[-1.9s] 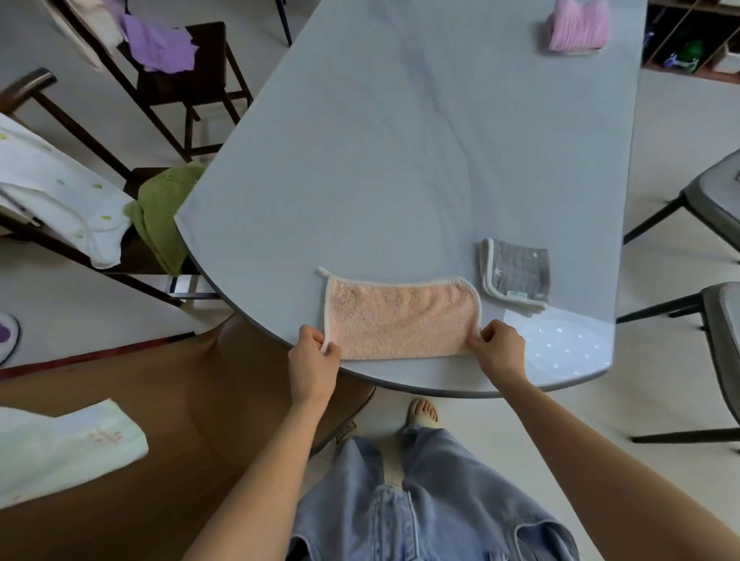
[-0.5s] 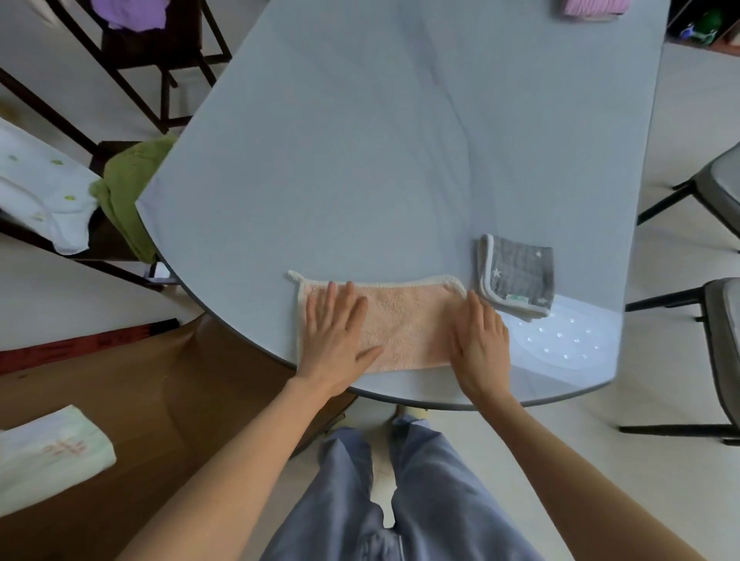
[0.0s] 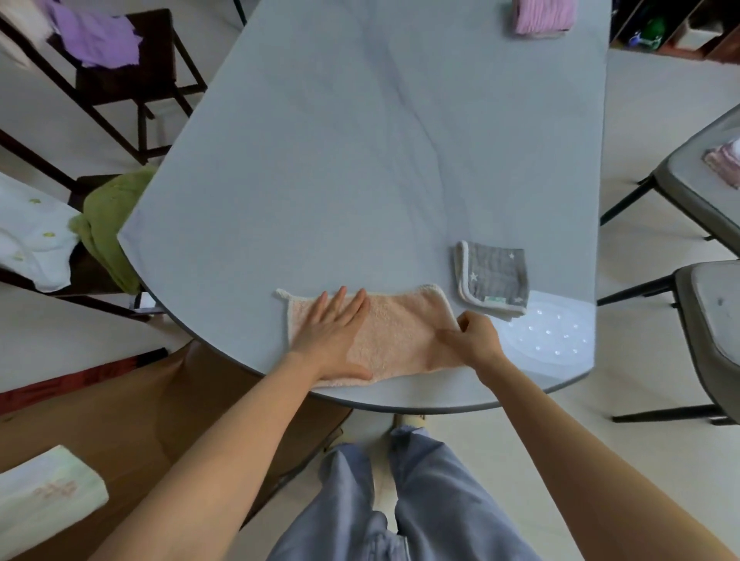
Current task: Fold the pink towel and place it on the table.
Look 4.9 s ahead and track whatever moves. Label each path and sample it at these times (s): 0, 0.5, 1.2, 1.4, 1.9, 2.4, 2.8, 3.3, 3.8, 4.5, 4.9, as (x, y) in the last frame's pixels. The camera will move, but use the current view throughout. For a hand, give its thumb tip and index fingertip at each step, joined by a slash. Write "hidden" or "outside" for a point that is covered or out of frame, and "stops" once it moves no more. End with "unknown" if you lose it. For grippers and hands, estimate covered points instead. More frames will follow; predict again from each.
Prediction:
peach-pink towel: (379, 335) (357, 341) (335, 338) (336, 336) (342, 341) (353, 345) (359, 348) (360, 345) (347, 346) (360, 338) (492, 274)
left hand: (374, 373)/(366, 294) (349, 297)/(355, 293) (296, 317)/(302, 322) (290, 312)/(292, 309) (292, 321)/(299, 314) (313, 333)/(319, 321) (321, 345)/(313, 326) (330, 340)/(317, 327) (339, 352)/(319, 319) (324, 325)/(325, 345) (450, 259)/(443, 260)
right hand: (445, 335)/(455, 334) (393, 309)/(399, 297) (368, 366)/(373, 343) (369, 371)/(382, 358) (398, 380)/(381, 363) (412, 374)/(399, 356) (403, 326)/(384, 303) (367, 295)/(376, 292) (361, 340)/(363, 303) (390, 319)/(396, 324) (528, 262)/(525, 270)

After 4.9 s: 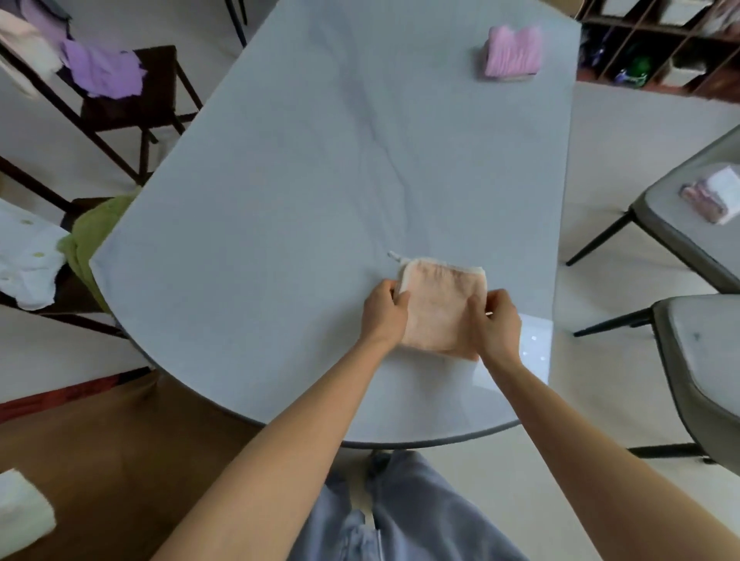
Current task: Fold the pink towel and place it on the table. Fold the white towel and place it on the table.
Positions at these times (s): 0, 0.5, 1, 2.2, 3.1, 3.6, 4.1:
greenish-white towel with orange prints: (21, 512) (21, 512) (21, 512) outside (301, 244) (251, 172) (291, 298)
left hand: (404, 292)/(400, 292) (390, 302)/(385, 295) (32, 448)/(48, 435) outside (86, 270)/(110, 266) (81, 186)/(67, 137) (157, 357)/(178, 342)
right hand: (479, 297)/(478, 304) (477, 289)/(479, 278) (163, 376)/(163, 375) outside (294, 212)/(305, 213) (334, 187)/(304, 166) (345, 354)/(328, 351)

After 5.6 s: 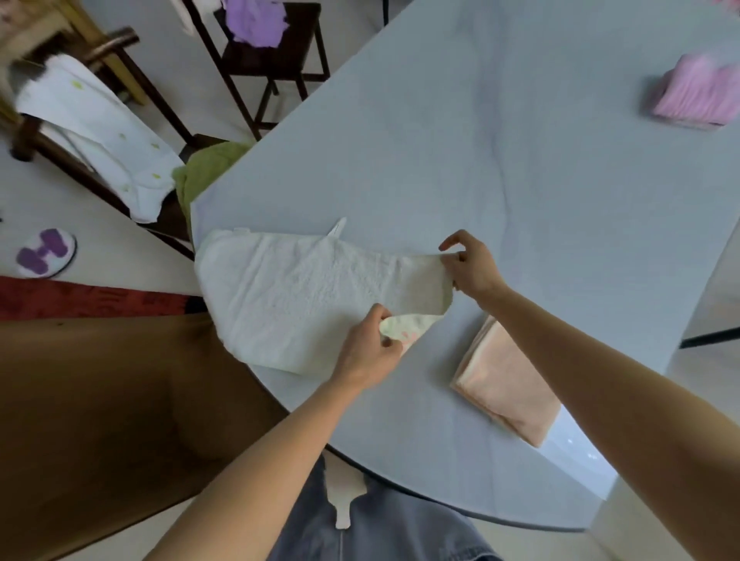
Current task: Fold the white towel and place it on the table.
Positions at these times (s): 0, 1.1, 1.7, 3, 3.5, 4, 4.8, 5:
greenish-white towel with orange prints: (318, 301) (346, 336) (332, 335) (291, 219) (289, 196) (316, 288) (319, 302) (322, 302)
left hand: (397, 338)/(392, 328) (273, 344)/(279, 348) (257, 356)/(250, 360) (200, 180)/(215, 175) (210, 155)/(211, 137) (261, 326)/(272, 325) (259, 237)/(255, 246) (271, 235)/(266, 257)
right hand: (453, 260)/(441, 255) (327, 241)/(326, 240) (300, 257)/(281, 257) (342, 190)/(336, 173) (354, 148)/(346, 142) (372, 327)/(373, 329) (311, 271)/(321, 240) (302, 275)/(317, 245)

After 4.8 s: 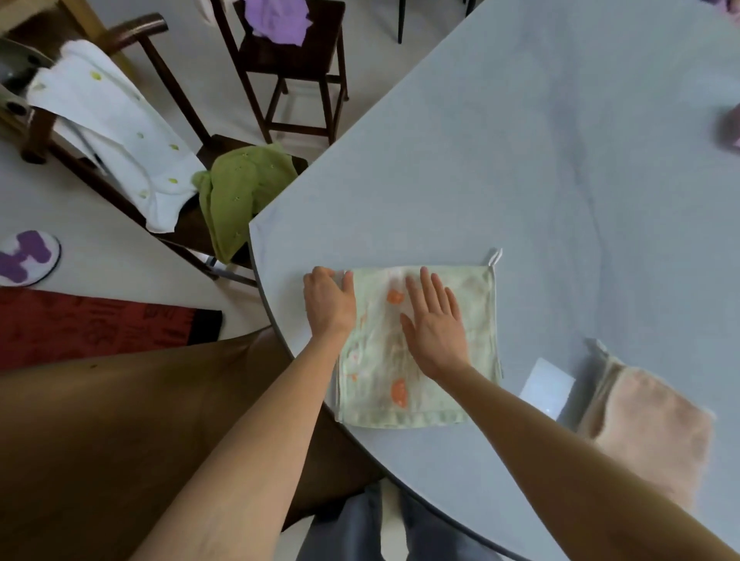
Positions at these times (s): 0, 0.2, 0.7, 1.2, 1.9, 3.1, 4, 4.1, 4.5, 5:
greenish-white towel with orange prints: (414, 345) (417, 344) (411, 340) (411, 338) (416, 336) (427, 377) stops
left hand: (344, 269)/(334, 278) (353, 266)/(346, 291) (335, 278)/(329, 270) (392, 313)/(372, 272) (408, 422)/(415, 371) (377, 338)/(366, 336) (400, 383)/(391, 339) (405, 386)/(393, 339) (350, 361)/(333, 360) (364, 357)/(357, 366)
right hand: (406, 310)/(414, 274) (393, 314)/(405, 279) (387, 311)/(398, 278) (431, 312)/(441, 277) (467, 403)/(455, 394) (492, 341)/(484, 342) (433, 375)/(435, 336) (443, 370)/(450, 330) (431, 384)/(430, 345) (428, 378)/(435, 341)

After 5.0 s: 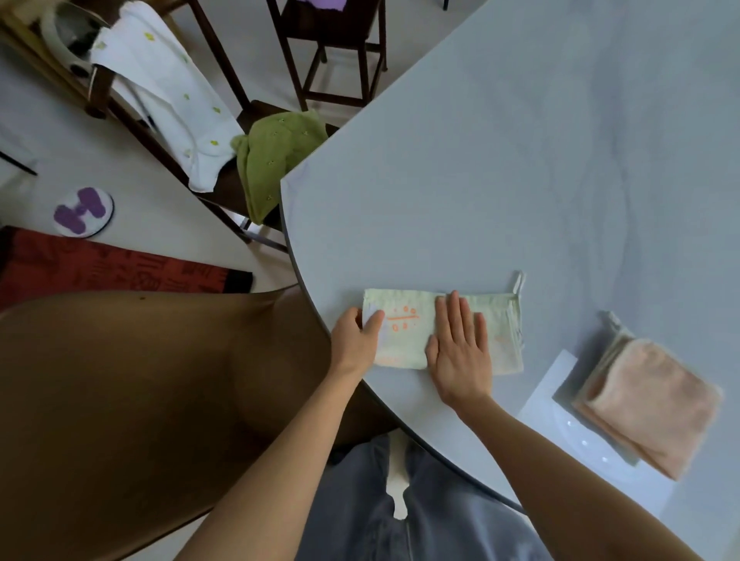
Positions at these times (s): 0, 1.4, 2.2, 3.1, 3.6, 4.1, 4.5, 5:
greenish-white towel with orange prints: (432, 331) (508, 271) (455, 277) (452, 347) (451, 352) (443, 336) (442, 326) (461, 322)
left hand: (378, 308)/(372, 317) (507, 275)/(520, 268) (447, 238)/(446, 240) (476, 296)/(468, 294) (470, 301)/(480, 298) (487, 284)/(481, 281) (474, 274)/(466, 282) (487, 280)/(481, 281)
right hand: (437, 334)/(447, 302) (511, 284)/(511, 279) (536, 246)/(514, 219) (486, 242)/(472, 227) (502, 268)/(485, 257) (484, 231)/(481, 223) (480, 224)/(461, 249) (479, 245)/(498, 258)

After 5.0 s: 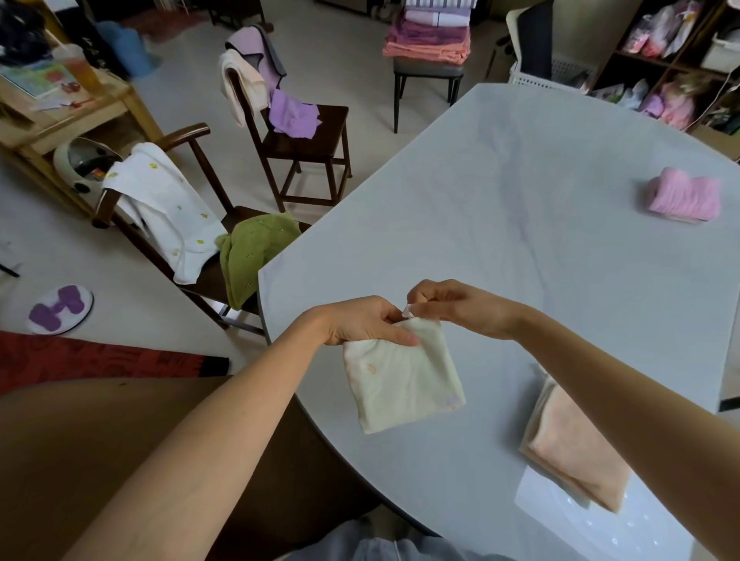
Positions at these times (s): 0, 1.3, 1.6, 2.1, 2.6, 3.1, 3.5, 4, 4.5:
greenish-white towel with orange prints: (402, 374) (418, 344) (435, 350) (438, 360) (524, 385) (623, 429) (602, 433) (600, 433) (603, 499)
left hand: (418, 338)/(416, 340) (409, 311)/(399, 310) (420, 312)/(406, 328) (416, 350)/(416, 355) (496, 340)/(477, 341) (578, 382)/(553, 380) (563, 396)/(533, 398) (567, 399)/(538, 410) (313, 442)/(307, 445)
right hand: (408, 312)/(425, 321) (440, 339)/(464, 340) (450, 323)/(469, 321) (458, 355)/(437, 333) (556, 385)/(575, 356) (632, 424)/(623, 394) (606, 442)/(609, 409) (612, 431)/(616, 408) (384, 425)/(377, 421)

